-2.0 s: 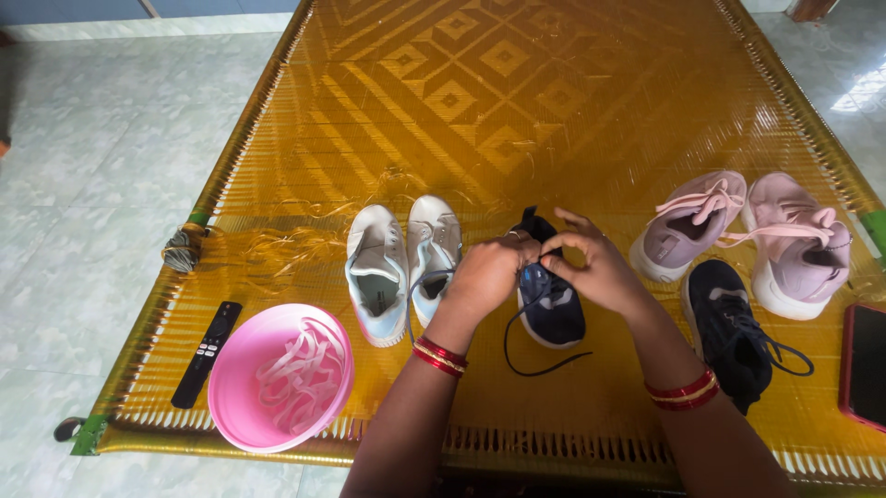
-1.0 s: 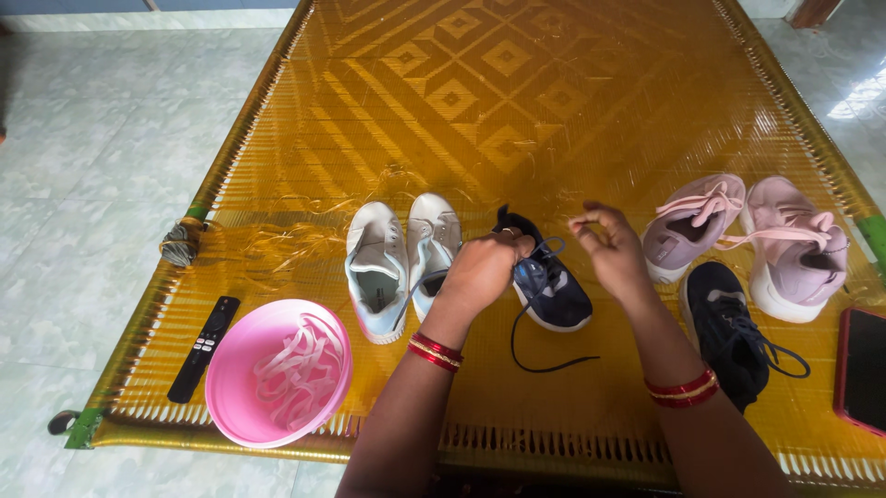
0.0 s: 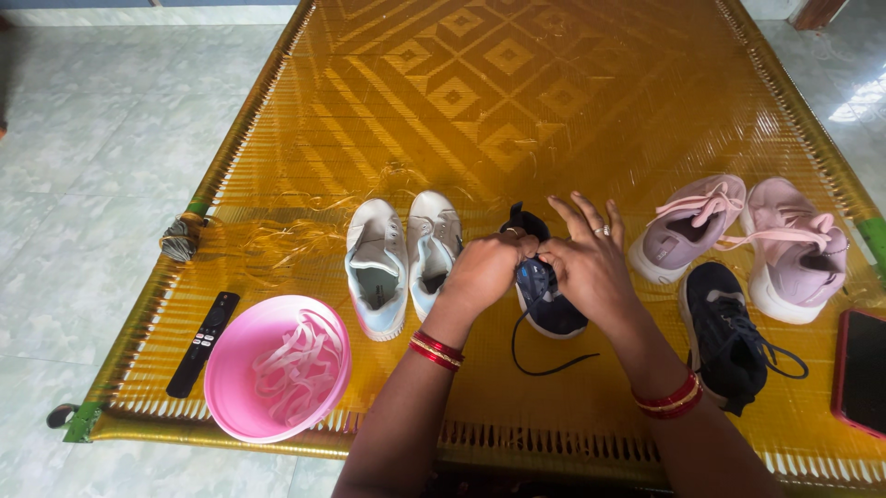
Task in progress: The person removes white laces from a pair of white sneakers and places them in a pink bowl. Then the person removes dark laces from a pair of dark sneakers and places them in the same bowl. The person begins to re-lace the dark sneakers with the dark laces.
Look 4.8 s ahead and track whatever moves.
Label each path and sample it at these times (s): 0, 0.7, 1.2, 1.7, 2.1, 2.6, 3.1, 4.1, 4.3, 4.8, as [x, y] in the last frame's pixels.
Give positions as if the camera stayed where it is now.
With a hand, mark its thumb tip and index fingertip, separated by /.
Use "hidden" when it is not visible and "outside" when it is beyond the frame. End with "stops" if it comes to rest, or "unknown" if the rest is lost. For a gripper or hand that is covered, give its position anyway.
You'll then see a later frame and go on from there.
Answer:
navy sneaker with white sole: [544, 281] [542, 282] [548, 279] [537, 279] [530, 267] [536, 263] [531, 259] [544, 255] [537, 255] [543, 259]
dark shoelace: [537, 284] [536, 285] [550, 270] [537, 282] [537, 292] [544, 261] [539, 270] [556, 245] [545, 262] [560, 241]
left hand: [518, 257]/[531, 251] [514, 256]/[527, 251] [516, 267]/[530, 251] [520, 262]/[528, 263] [515, 245]/[522, 252] [519, 242]/[528, 240] stops
right hand: [553, 257]/[549, 255] [546, 256]/[546, 250] [596, 227]/[596, 215] [548, 277]/[547, 269] [534, 260]/[540, 250] [556, 235]/[560, 227] [548, 250]/[548, 245] [618, 204]/[628, 198] [568, 245]/[564, 232] [613, 207]/[630, 205]

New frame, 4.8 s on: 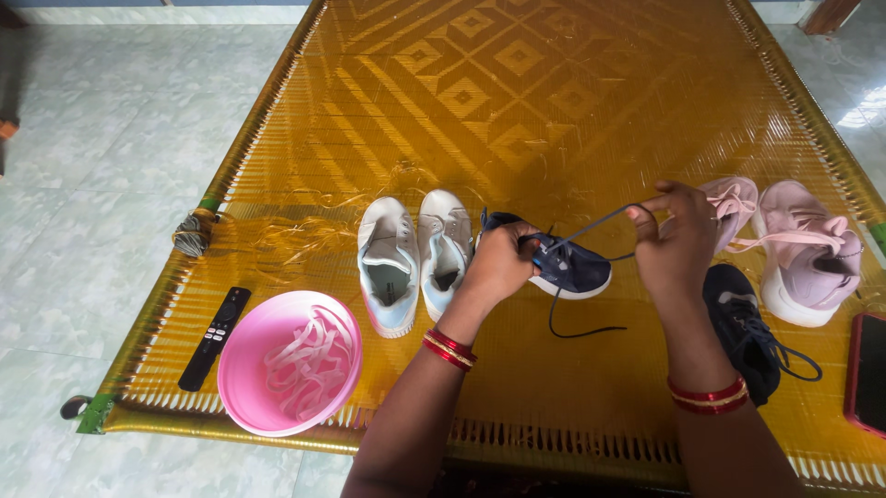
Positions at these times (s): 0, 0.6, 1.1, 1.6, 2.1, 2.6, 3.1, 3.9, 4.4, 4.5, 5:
navy sneaker with white sole: [554, 260] [546, 261] [551, 268] [553, 275] [554, 276] [561, 278] [555, 272] [559, 284] [559, 286] [557, 284] [548, 285]
dark shoelace: [572, 242] [553, 268] [580, 272] [560, 273] [561, 268] [568, 258] [544, 272] [553, 268] stops
left hand: [533, 244]/[541, 239] [530, 244]/[538, 238] [533, 267]/[536, 255] [536, 275]/[537, 265] [539, 272]/[539, 262] [551, 238]/[549, 228] [506, 284]/[536, 271] [546, 257]/[541, 251] [548, 268]/[544, 260] [551, 262]/[543, 259] [556, 252]/[550, 253]
right hand: [626, 209]/[643, 208] [579, 247]/[578, 243] [624, 230]/[628, 231] [571, 250]/[576, 237] [566, 267]/[579, 264] [589, 250]/[581, 263] [545, 245]/[567, 234] [566, 238]/[570, 236] [565, 239]/[569, 237] [570, 235]/[574, 234] [565, 243]/[567, 239]

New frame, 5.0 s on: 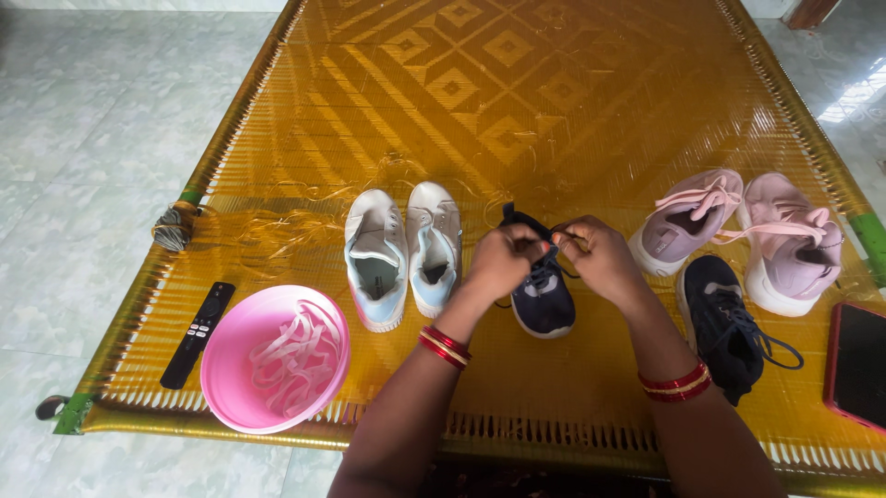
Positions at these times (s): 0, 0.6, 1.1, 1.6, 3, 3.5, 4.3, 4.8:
left hand: [548, 246]/[542, 247] [526, 224]/[532, 229] [545, 226]/[544, 231] [545, 260]/[545, 254] [492, 221]/[486, 198] [531, 278]/[527, 267] [517, 261]/[520, 248] [518, 258]/[519, 246]
right hand: [557, 237]/[559, 233] [560, 238]/[564, 233] [562, 240]/[565, 236] [562, 244]/[563, 238] [564, 243]/[568, 238] [567, 240]/[572, 235] [550, 275]/[551, 270] [561, 250]/[560, 241]

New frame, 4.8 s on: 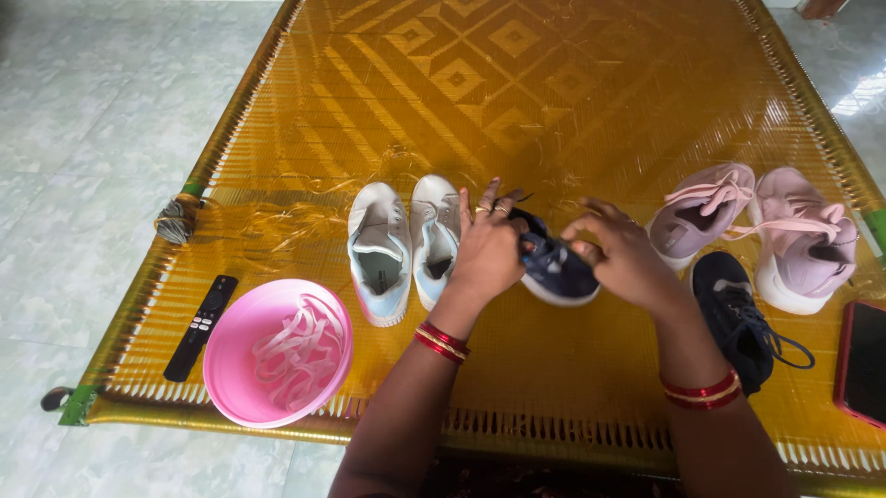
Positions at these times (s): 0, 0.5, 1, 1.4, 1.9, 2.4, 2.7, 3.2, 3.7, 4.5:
dark shoelace: [550, 256] [553, 253] [540, 251] [574, 231] [562, 233] [550, 240] [547, 241] [548, 248] [586, 239] [633, 242]
right hand: [569, 244]/[568, 235] [570, 238]/[579, 232] [554, 256]/[559, 251] [610, 226]/[612, 216] [595, 232]/[597, 230] [559, 256]/[559, 252] [548, 261]/[559, 257] [567, 256]/[572, 234] [638, 210]/[648, 213] [546, 253]/[549, 235]

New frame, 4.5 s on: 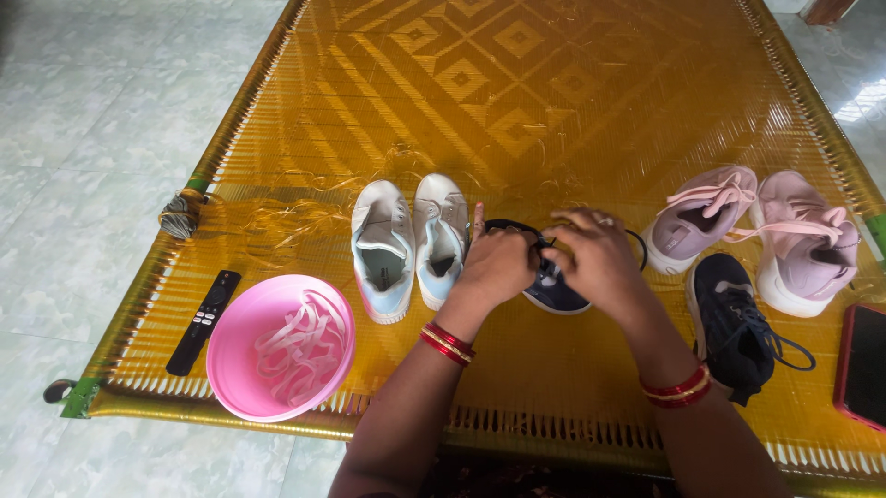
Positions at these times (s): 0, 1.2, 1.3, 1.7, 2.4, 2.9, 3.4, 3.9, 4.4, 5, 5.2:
dark shoelace: [633, 241] [573, 285] [572, 288] [547, 254] [529, 246] [556, 258] [543, 251] [494, 240] [470, 226] [510, 234] [499, 241]
left hand: [532, 255]/[532, 251] [536, 249]/[533, 238] [536, 240]/[534, 237] [536, 245]/[541, 238] [511, 202]/[516, 209] [565, 259]/[541, 253] [526, 235]/[523, 232] [436, 213]/[425, 211] [539, 262]/[539, 252] [473, 194]/[463, 195] [469, 216]/[461, 205]
right hand: [546, 253]/[548, 234] [556, 236]/[563, 232] [555, 237]/[562, 235] [562, 235]/[567, 229] [561, 237]/[567, 233] [567, 238]/[566, 228] [558, 239]/[566, 231] [557, 240]/[565, 236] stops

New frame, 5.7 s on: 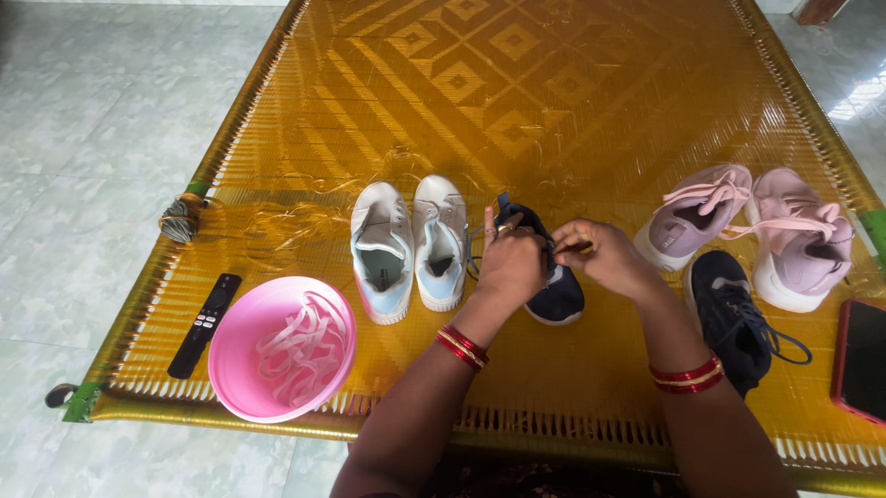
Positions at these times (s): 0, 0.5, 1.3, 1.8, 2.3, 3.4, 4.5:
navy sneaker with white sole: [547, 271] [546, 269] [554, 259] [558, 263] [563, 264] [567, 266] [535, 249]
dark shoelace: [547, 255] [553, 257] [508, 265] [539, 252] [544, 255] [479, 251] [535, 247]
left hand: [543, 256]/[540, 251] [541, 253]/[541, 251] [475, 219]/[467, 215] [542, 251]/[539, 237] [549, 245]/[554, 242] [566, 251]/[559, 241] [529, 217]/[527, 235]
right hand: [560, 259]/[555, 241] [573, 246]/[570, 243] [569, 234]/[582, 230] [570, 238]/[579, 233] [570, 238]/[578, 233] [589, 254]/[573, 240] [572, 238]/[572, 226]

